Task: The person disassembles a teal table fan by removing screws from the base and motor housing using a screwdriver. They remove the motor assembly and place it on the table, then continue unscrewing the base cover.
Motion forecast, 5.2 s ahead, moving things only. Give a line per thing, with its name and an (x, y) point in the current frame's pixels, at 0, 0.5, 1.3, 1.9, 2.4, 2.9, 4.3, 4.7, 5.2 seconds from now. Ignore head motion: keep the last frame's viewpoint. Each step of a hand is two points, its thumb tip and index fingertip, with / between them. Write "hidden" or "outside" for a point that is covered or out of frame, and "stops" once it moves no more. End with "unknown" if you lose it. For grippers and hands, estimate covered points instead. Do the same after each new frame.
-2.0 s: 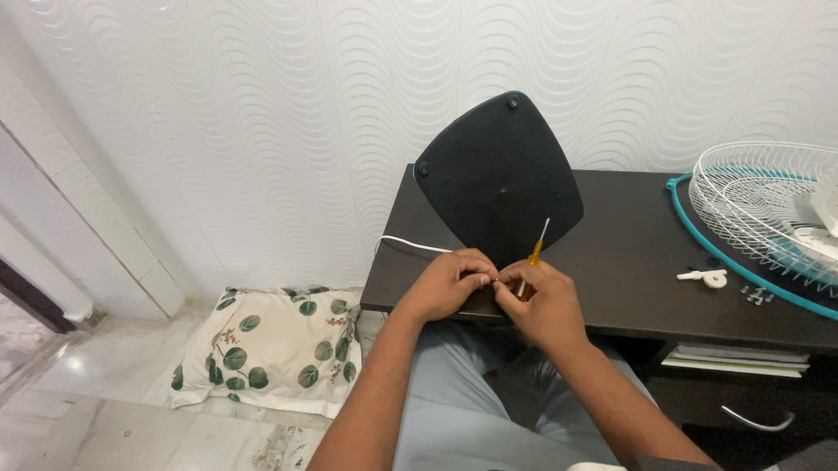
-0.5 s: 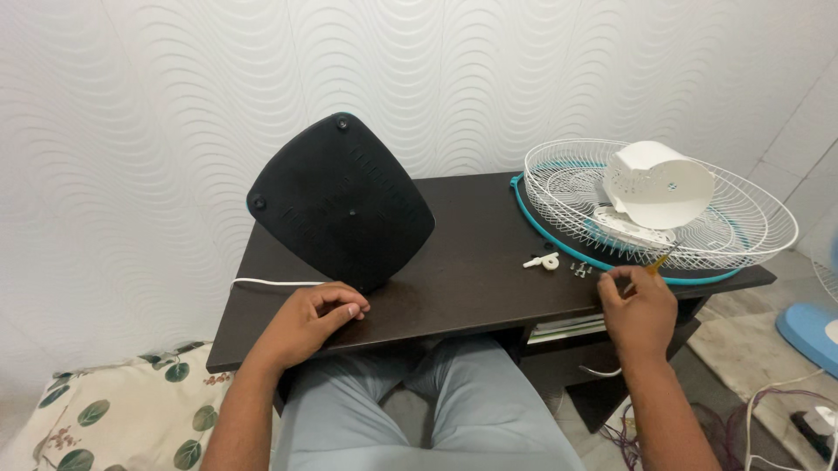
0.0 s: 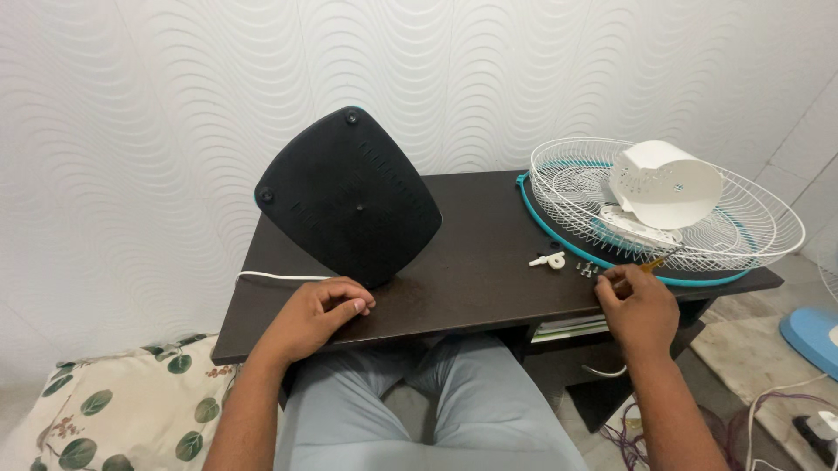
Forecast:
teal table fan body with black base: (350, 199) (350, 199) (350, 199) (356, 203) (361, 206) (386, 210) (381, 222) stops
yellow-handled screwdriver: (649, 267) (651, 271) (587, 269) (456, 235) (455, 237) (481, 225) (369, 303) (364, 301) (371, 305)
left hand: (363, 303)/(370, 307) (362, 302)/(369, 307) (361, 298)/(367, 302) (324, 259)/(306, 244) (308, 177)/(291, 167) (333, 223)/(325, 215) (346, 237)/(351, 240) stops
right hand: (601, 280)/(609, 277) (601, 278)/(609, 273) (543, 276)/(548, 267) (418, 247)/(432, 259) (414, 256)/(439, 270) (445, 240)/(468, 198) (390, 306)/(369, 295) (380, 306)/(361, 302) (371, 315)/(358, 291)

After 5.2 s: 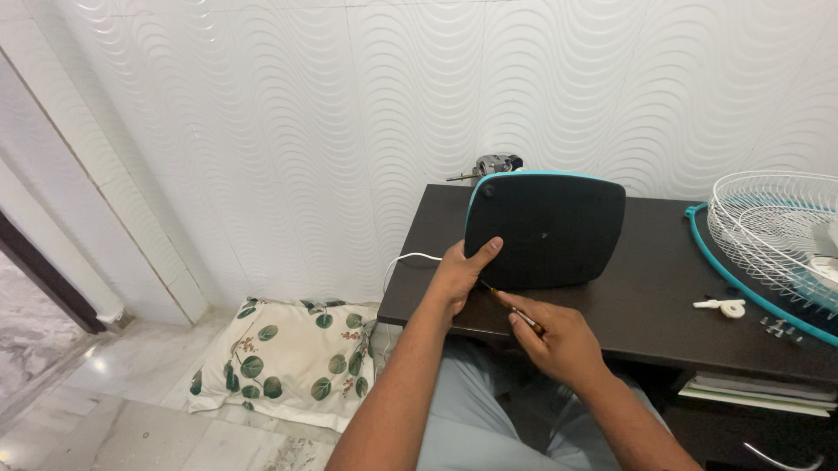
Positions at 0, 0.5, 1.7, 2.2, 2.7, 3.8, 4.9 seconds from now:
yellow-handled screwdriver: (513, 309) (511, 308) (493, 294) (494, 293) (498, 294) (498, 293) (503, 309)
right hand: (512, 319)/(501, 293) (506, 315)/(507, 290) (495, 304)/(507, 312) (493, 293)/(506, 312) (499, 290)/(510, 293) (502, 300)/(500, 323) (499, 292)/(484, 304)

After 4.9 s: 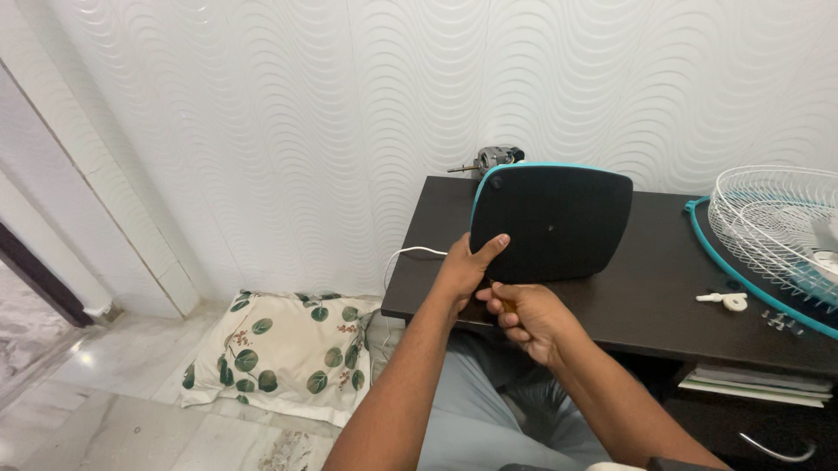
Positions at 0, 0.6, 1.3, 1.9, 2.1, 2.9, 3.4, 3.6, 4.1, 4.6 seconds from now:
yellow-handled screwdriver: (504, 302) (498, 287) (498, 288) (499, 288) (500, 290) (502, 298) (506, 298) (506, 291) stops
right hand: (500, 285)/(485, 297) (505, 287)/(502, 310) (498, 287)/(502, 290) (498, 294)/(510, 299) (495, 295)/(500, 283) (492, 299)/(506, 291) stops

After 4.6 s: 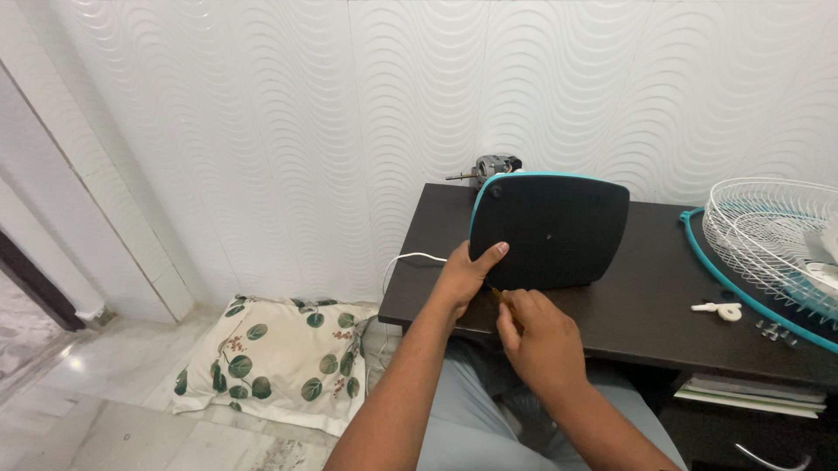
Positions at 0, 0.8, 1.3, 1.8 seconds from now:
yellow-handled screwdriver: (501, 300) (537, 315) (558, 311) (558, 311)
right hand: (502, 309)/(508, 302) (547, 318)/(549, 306) (676, 407)/(681, 412) (723, 468)/(751, 466)

